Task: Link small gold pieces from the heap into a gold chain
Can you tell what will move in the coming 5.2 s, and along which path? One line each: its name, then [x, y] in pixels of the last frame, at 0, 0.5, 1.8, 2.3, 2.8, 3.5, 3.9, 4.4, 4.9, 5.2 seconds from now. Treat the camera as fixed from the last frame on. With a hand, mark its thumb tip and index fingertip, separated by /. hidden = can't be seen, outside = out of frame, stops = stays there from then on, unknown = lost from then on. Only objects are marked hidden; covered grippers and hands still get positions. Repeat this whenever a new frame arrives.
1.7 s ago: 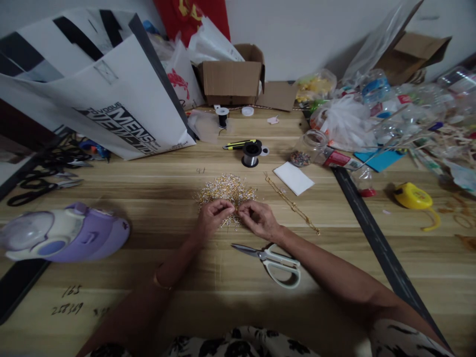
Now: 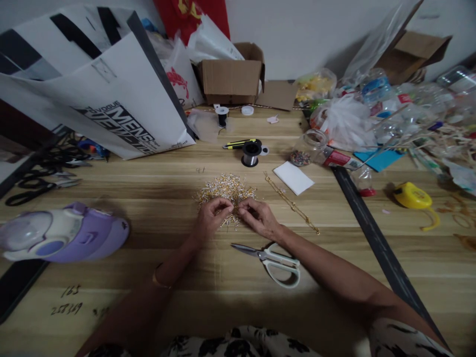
short gold chain section: [236, 207] [248, 198] [236, 205] stops
left hand: [233, 208]/[232, 209] [236, 219]/[237, 219] [234, 209]/[232, 208] [235, 211]/[233, 212] [236, 214]/[235, 214] [237, 212]/[235, 210] stops
right hand: [240, 212]/[239, 214] [255, 196]/[248, 207] [242, 206]/[238, 208] [243, 206]/[240, 209] [243, 206]/[240, 208] [240, 211]/[237, 214] stops

